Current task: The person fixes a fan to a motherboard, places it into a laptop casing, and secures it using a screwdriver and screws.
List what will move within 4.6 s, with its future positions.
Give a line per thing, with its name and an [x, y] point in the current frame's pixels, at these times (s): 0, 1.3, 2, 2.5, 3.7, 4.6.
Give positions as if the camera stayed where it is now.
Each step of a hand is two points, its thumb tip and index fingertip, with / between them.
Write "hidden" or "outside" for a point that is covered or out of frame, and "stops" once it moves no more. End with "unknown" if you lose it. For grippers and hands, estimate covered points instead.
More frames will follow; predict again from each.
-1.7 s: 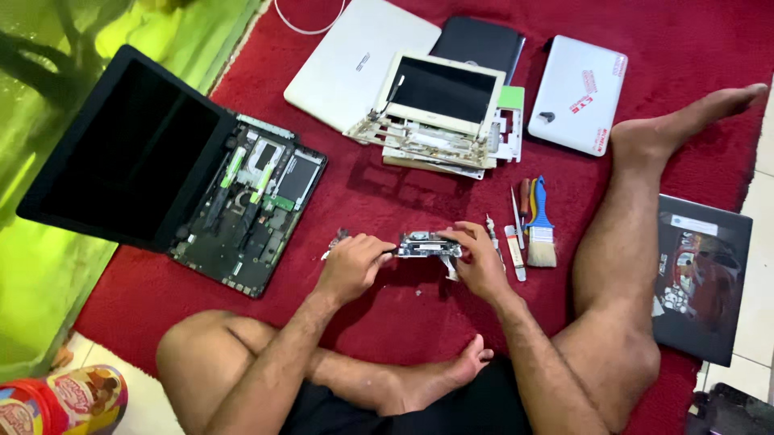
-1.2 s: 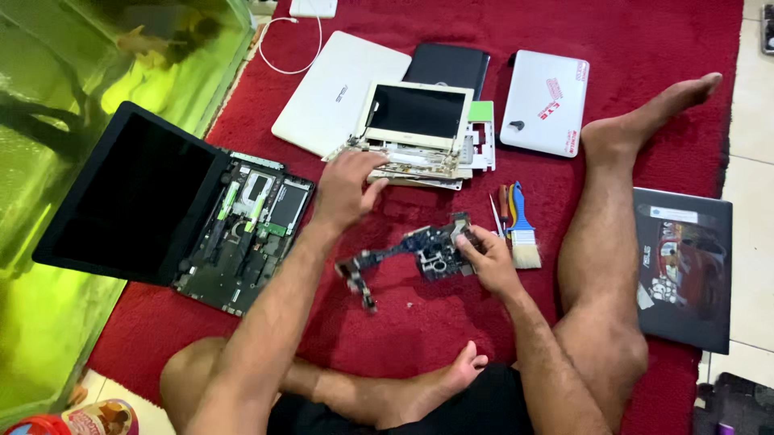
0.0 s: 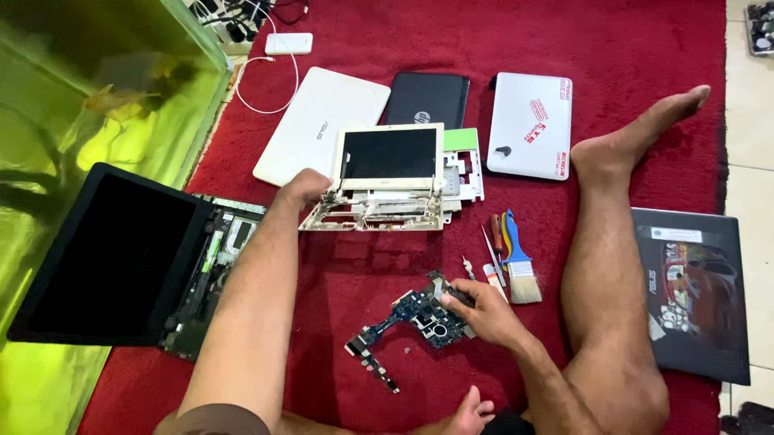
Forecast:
blue laptop motherboard: [426, 314] [447, 296] [416, 320] [414, 339] [372, 311] [368, 322]
white Acer laptop casing with screen: [387, 182] [384, 251] [394, 268] [383, 277] stops
left hand: [329, 182]/[325, 184] [328, 257]/[327, 244] [345, 277]/[337, 264] [369, 305]/[376, 301] [357, 317]/[355, 314] [317, 312]/[315, 305]
right hand: [440, 300]/[444, 305] [475, 273]/[469, 268] [436, 297]/[433, 297] [423, 314]/[417, 306] [417, 328]/[414, 308] [399, 353]/[387, 329]

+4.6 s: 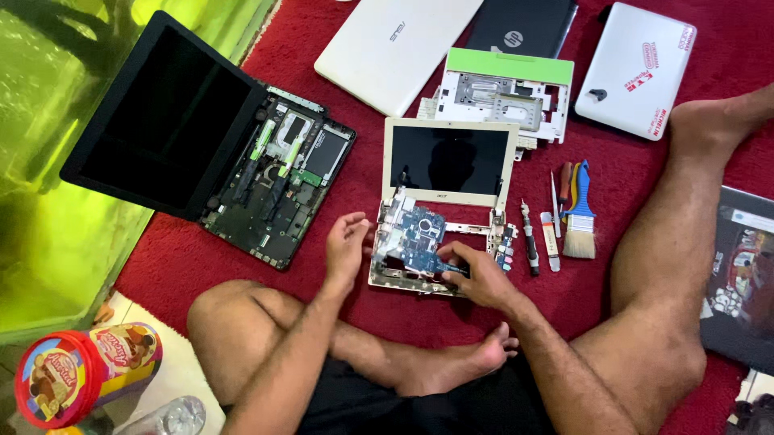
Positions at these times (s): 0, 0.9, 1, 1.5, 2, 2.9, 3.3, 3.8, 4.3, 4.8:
blue laptop motherboard: [417, 242] [417, 256] [418, 256] [442, 258] [426, 254] [416, 259] stops
left hand: [366, 222]/[362, 216] [374, 233]/[376, 223] [377, 235]/[376, 221] [381, 236]/[379, 224] [382, 229]/[379, 223] [378, 222]/[381, 224] [380, 221]/[382, 224] [379, 220]/[381, 224] [385, 230]/[380, 223] [383, 230]/[382, 225]
right hand: [443, 277]/[436, 252] [443, 284]/[432, 267] [446, 286]/[435, 268] [465, 287]/[454, 267] [450, 280]/[439, 260] [444, 286]/[432, 269] [443, 285]/[430, 267] [442, 284]/[431, 269] [442, 279]/[435, 259] [502, 246]/[509, 231]

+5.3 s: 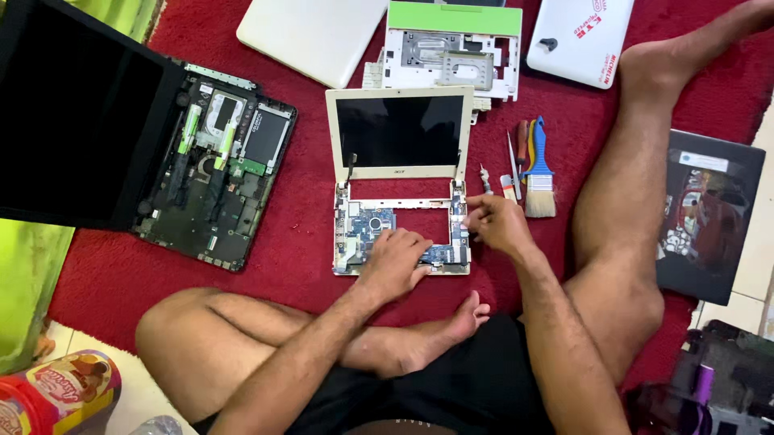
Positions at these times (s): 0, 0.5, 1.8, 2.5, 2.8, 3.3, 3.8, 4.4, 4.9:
left hand: [431, 272]/[431, 246] [415, 251]/[414, 248] [422, 250]/[427, 228] [414, 258]/[422, 242] [412, 261]/[419, 246] [416, 262]/[423, 248] [416, 263]/[425, 247] [327, 211]/[323, 198] [345, 213]/[337, 206]
right hand: [466, 224]/[464, 204] [459, 278]/[477, 212] [460, 277]/[477, 215] [460, 278]/[473, 217] [457, 277]/[468, 218] [458, 278]/[465, 219] [460, 258]/[466, 221] [461, 255]/[467, 219] [450, 204]/[477, 163]

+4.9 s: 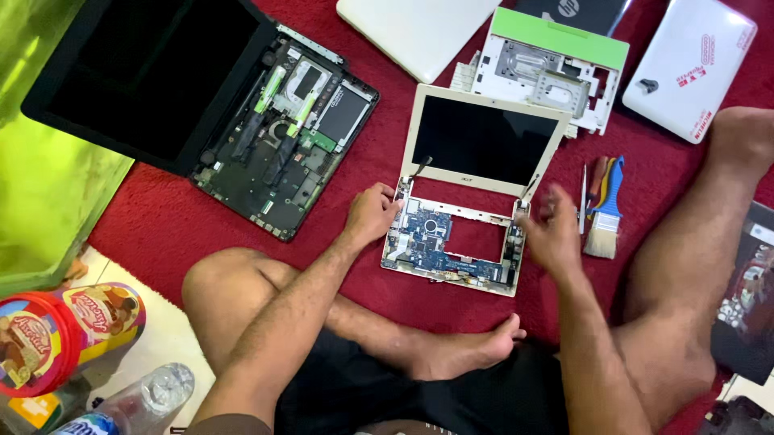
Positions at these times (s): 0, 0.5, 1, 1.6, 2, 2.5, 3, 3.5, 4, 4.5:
right hand: [516, 221]/[553, 186] [556, 141]/[559, 128] [408, 243]/[418, 206] [414, 247]/[418, 211] [415, 248]/[419, 210] [415, 249]/[420, 212] [416, 250]/[417, 215] [415, 251]/[412, 205] stops

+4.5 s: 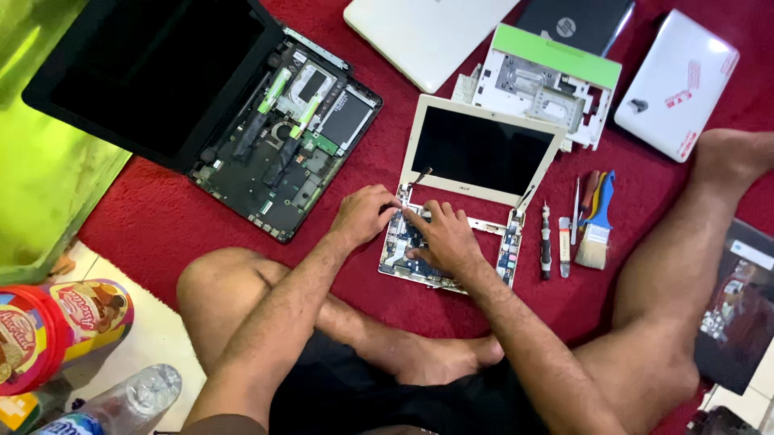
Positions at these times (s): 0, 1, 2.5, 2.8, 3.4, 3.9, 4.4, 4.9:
blue laptop motherboard: [411, 242] [415, 242] [429, 242] [429, 243] [426, 242] [430, 240] [430, 238] [421, 252]
left hand: [395, 211]/[398, 207] [395, 210]/[399, 209] [373, 249]/[379, 242] [376, 264]/[378, 256] [376, 269]/[378, 253] [378, 265]/[376, 253] [385, 259]/[379, 253] [386, 259]/[379, 252]
right hand: [409, 259]/[405, 212] [409, 258]/[407, 213] [399, 265]/[393, 255] [394, 263]/[390, 259] [392, 267]/[390, 261] [397, 256]/[397, 239] [398, 249]/[401, 238] [412, 244]/[415, 225]

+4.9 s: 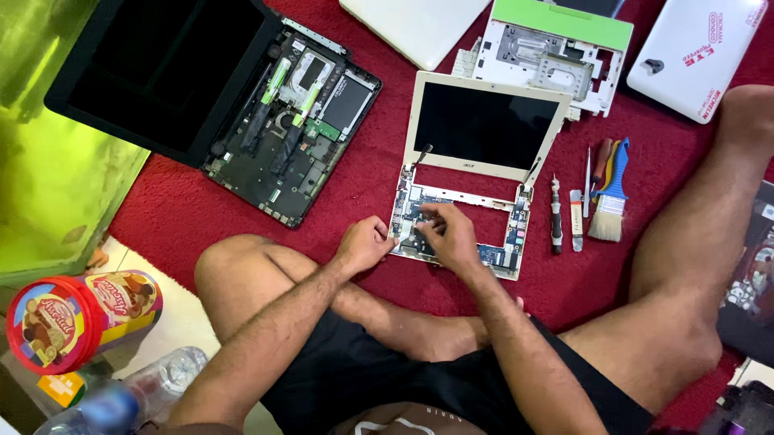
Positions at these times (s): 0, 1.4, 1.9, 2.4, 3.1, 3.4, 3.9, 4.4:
blue laptop motherboard: [426, 233] [438, 216] stops
black and silver precision screwdriver: [556, 215] hidden [546, 225] [549, 222] [482, 239] stops
left hand: [394, 242]/[387, 236] [395, 232]/[393, 218] [395, 230]/[386, 221] [358, 206]/[354, 206] [421, 232]/[420, 226] [431, 231]/[429, 226] stops
right hand: [418, 227]/[421, 207] [525, 226]/[556, 204] [520, 245]/[544, 227] [522, 232]/[538, 220] [482, 248]/[483, 233] [493, 241]/[490, 235] [493, 240]/[489, 235] [479, 246]/[483, 236]

